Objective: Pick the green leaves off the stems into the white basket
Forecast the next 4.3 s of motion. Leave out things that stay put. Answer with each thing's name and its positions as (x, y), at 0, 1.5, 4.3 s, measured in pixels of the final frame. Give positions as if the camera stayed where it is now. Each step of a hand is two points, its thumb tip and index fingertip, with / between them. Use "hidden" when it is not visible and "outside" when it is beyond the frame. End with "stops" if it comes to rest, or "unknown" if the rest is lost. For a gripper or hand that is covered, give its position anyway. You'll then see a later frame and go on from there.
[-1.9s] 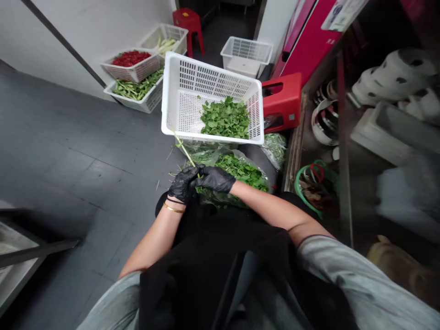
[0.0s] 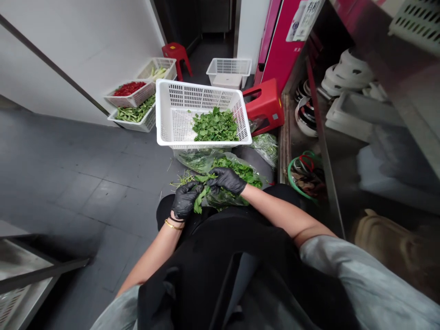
left hand: (205, 188)/(203, 186) (168, 169)/(169, 169) (214, 181)/(211, 186)

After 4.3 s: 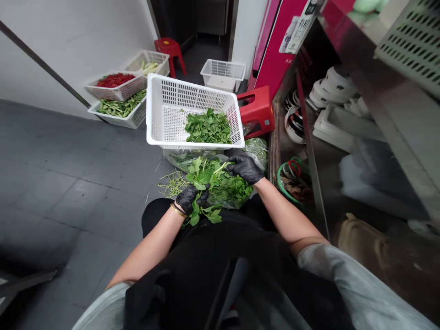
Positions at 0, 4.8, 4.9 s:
bunch of leafy green stems: (203, 188) (178, 186) (177, 186)
left hand: (210, 185)/(206, 191) (183, 177)/(179, 185) (181, 176)/(176, 187)
right hand: (225, 166)/(226, 162) (181, 185)/(182, 181) (182, 186)/(184, 182)

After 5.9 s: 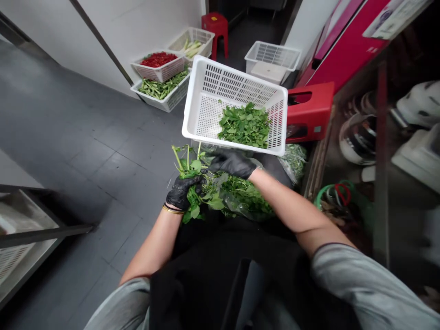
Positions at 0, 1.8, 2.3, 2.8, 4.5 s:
bunch of leafy green stems: (192, 181) (190, 202) (195, 206) (195, 204) (171, 177)
right hand: (215, 160)/(214, 154) (212, 172)/(221, 170) (203, 201)/(211, 194) (204, 224)/(216, 215) unknown

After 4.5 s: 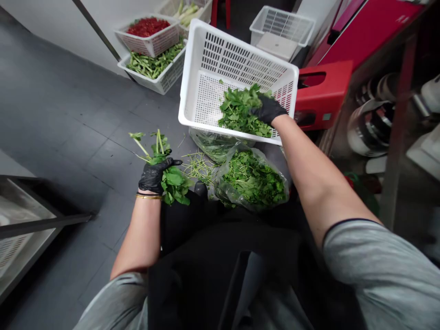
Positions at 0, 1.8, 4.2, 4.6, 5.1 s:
bunch of leafy green stems: (166, 171) (205, 209) (179, 176) (188, 196) (207, 230)
left hand: (174, 158)/(175, 152) (214, 208)/(214, 200) (184, 162)/(190, 166) (195, 177)/(204, 188) (213, 207)/(225, 211)

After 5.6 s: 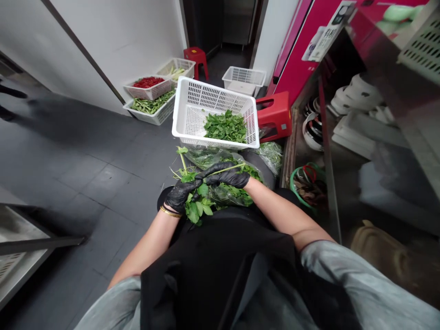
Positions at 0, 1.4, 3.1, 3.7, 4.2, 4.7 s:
bunch of leafy green stems: (194, 191) (189, 187) (200, 189) (188, 185) (188, 182) (191, 165)
right hand: (206, 178)/(205, 177) (223, 154)/(231, 156) (215, 171)/(217, 169) (213, 169)/(220, 171) (192, 183)/(192, 178) (200, 167)/(205, 167)

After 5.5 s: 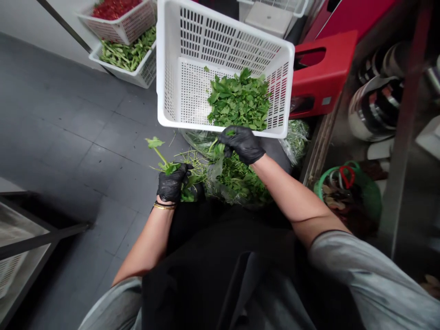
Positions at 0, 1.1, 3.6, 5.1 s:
bunch of leafy green stems: (175, 174) (162, 172) (125, 167) (180, 207)
left hand: (189, 164)/(191, 165) (176, 162)/(182, 163) (133, 166)/(131, 170) (179, 196)/(184, 196)

